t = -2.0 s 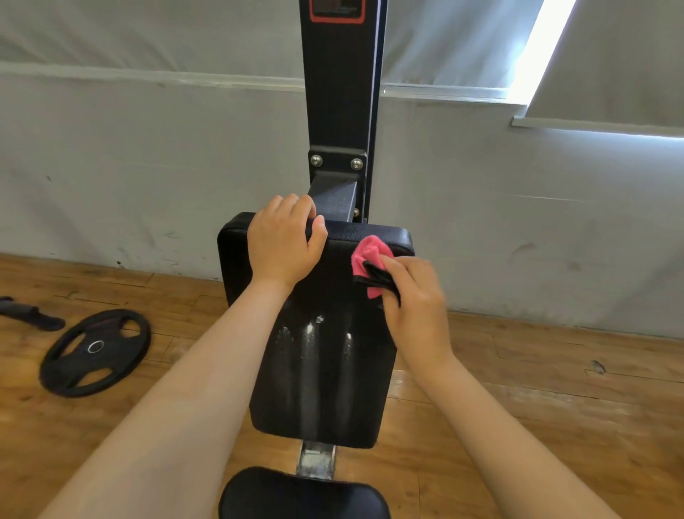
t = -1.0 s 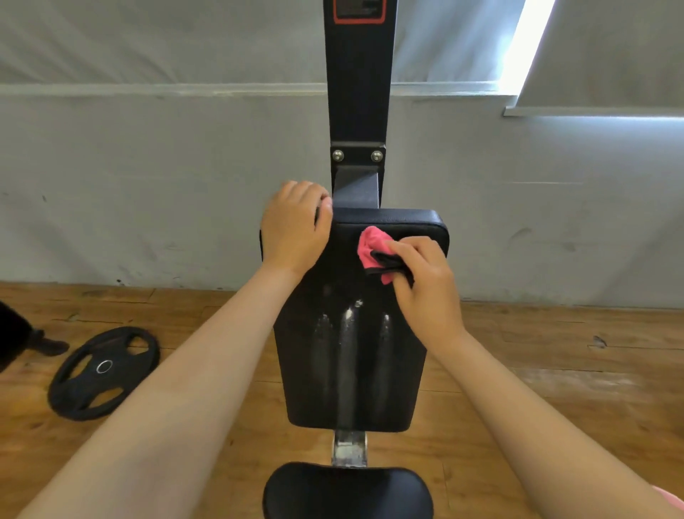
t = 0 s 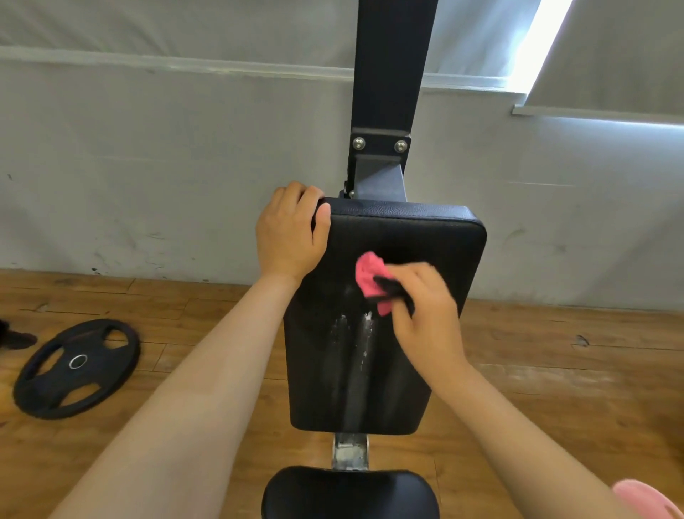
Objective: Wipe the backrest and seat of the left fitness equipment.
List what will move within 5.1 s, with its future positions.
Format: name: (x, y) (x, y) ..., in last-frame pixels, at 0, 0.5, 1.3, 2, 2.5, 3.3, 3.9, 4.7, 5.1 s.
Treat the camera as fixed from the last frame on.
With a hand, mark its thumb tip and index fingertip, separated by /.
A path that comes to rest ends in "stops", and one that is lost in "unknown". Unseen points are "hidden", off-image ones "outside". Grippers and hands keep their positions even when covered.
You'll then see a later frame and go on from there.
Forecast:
pink and black cleaning cloth: (374, 279) (341, 319) (359, 264) (341, 209) (317, 268) (353, 248) (372, 282) (387, 296) (364, 344)
left hand: (319, 199)/(316, 203) (319, 200)/(317, 202) (317, 199)/(316, 203) (292, 199)/(319, 198) (295, 201)/(320, 197) (314, 218)/(304, 201) stops
right hand: (395, 298)/(381, 268) (360, 338)/(345, 313) (381, 284)/(367, 255) (364, 229)/(353, 200) (338, 304)/(321, 269) (374, 273)/(368, 237) (402, 297)/(387, 263) (415, 321)/(400, 283) (380, 392)/(370, 347)

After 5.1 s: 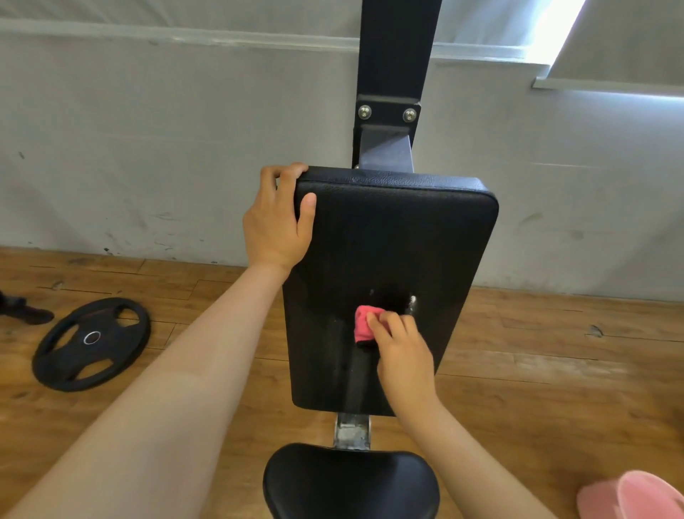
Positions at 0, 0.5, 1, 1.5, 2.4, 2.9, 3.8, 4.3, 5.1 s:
pink and black cleaning cloth: (366, 323) (365, 308) (403, 280) (393, 348) (417, 279) (389, 347) (402, 353) (364, 332) (348, 327)
right hand: (381, 372)/(372, 326) (382, 351)/(374, 304) (427, 314)/(418, 265) (417, 381)/(398, 338) (435, 310)/(436, 262) (416, 374)/(397, 334) (414, 375)/(410, 337) (382, 369)/(374, 322) (374, 358)/(360, 316)

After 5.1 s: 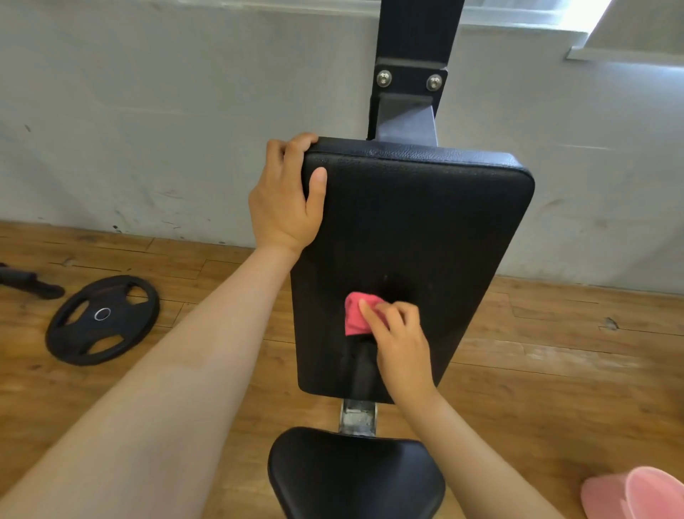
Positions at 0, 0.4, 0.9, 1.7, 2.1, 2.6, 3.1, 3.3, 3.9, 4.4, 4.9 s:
pink and black cleaning cloth: (358, 314) (363, 344) (385, 308) (315, 317) (293, 240) (292, 262) (303, 268) (306, 296) (334, 271) (330, 320) (363, 310)
left hand: (321, 161)/(310, 143) (320, 160)/(311, 141) (334, 225)/(296, 184) (308, 322)/(291, 299) (279, 238)/(251, 211) (299, 257)/(281, 252) (301, 272)/(279, 260) (313, 295)/(289, 294) (339, 269)/(318, 263) (339, 322)/(324, 321) (371, 307)/(352, 307)
right hand: (385, 346)/(371, 302) (387, 376)/(370, 335) (401, 326)/(389, 293) (390, 217)/(385, 197) (356, 168)/(392, 151) (356, 164)/(391, 150) stops

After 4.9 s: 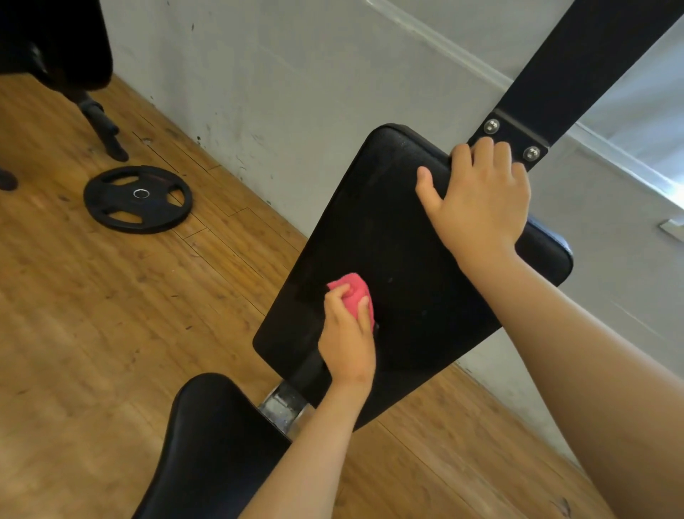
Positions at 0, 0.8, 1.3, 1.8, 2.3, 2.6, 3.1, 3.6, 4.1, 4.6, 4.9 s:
pink and black cleaning cloth: (354, 295) (336, 315) (325, 346) (329, 360) (347, 347) (329, 364) (335, 315) (315, 331) (290, 316) (304, 289) (294, 304)
left hand: (362, 296)/(346, 288) (343, 312)/(322, 303) (322, 338)/(311, 332) (334, 355)/(325, 353) (357, 338)/(344, 332) (334, 356)/(321, 351) (343, 307)/(331, 302) (321, 324)/(311, 319) (288, 307)/(282, 306) (300, 281)/(290, 280) (291, 293)/(283, 294)
right hand: (428, 160)/(464, 168) (428, 160)/(466, 165) (428, 162)/(466, 164) (426, 161)/(466, 164) (429, 161)/(467, 165) (428, 161)/(467, 165) (429, 162)/(465, 168) (387, 230)/(379, 194) (389, 235)/(382, 202) stops

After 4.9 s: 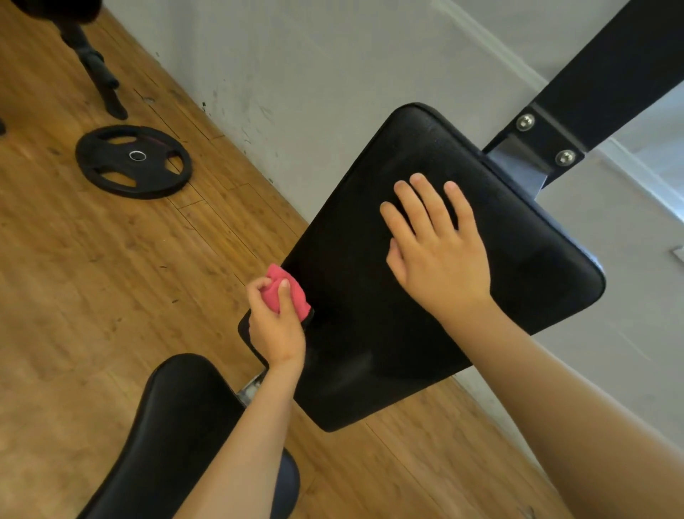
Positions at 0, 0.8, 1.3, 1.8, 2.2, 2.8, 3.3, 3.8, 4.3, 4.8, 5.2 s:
pink and black cleaning cloth: (286, 292) (276, 296) (283, 289) (260, 312) (251, 315) (251, 321) (241, 338) (240, 340) (263, 334) (253, 351) (298, 330)
left hand: (284, 281)/(276, 280) (268, 284)/(262, 285) (280, 281)/(273, 281) (251, 307)/(241, 306) (241, 311)/(240, 310) (245, 317)/(232, 314) (235, 334)/(233, 330) (242, 337)/(236, 331) (268, 325)/(258, 322) (254, 348)/(248, 341) (302, 324)/(293, 313)

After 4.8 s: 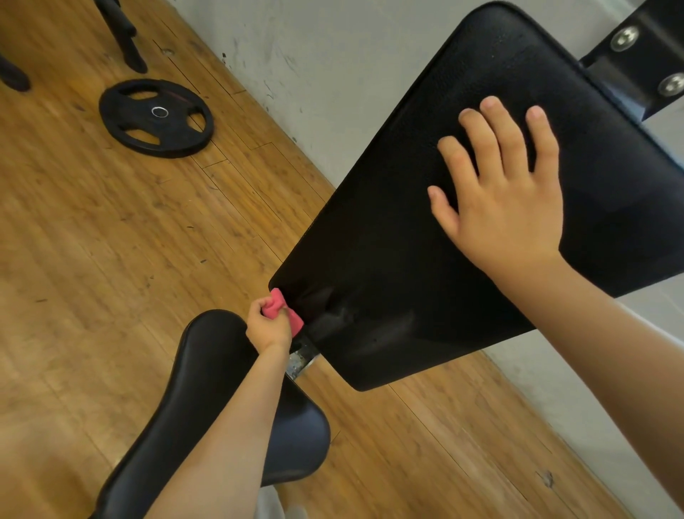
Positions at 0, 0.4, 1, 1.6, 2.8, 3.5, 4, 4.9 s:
pink and black cleaning cloth: (283, 310) (332, 289) (291, 322) (294, 327) (313, 338) (303, 346) (306, 346) (352, 357)
left hand: (284, 308)/(278, 300) (336, 284)/(327, 272) (289, 316)/(282, 310) (299, 320)/(290, 311) (314, 323)/(308, 314) (313, 342)/(296, 329) (313, 341)/(300, 329) (365, 354)/(351, 330)

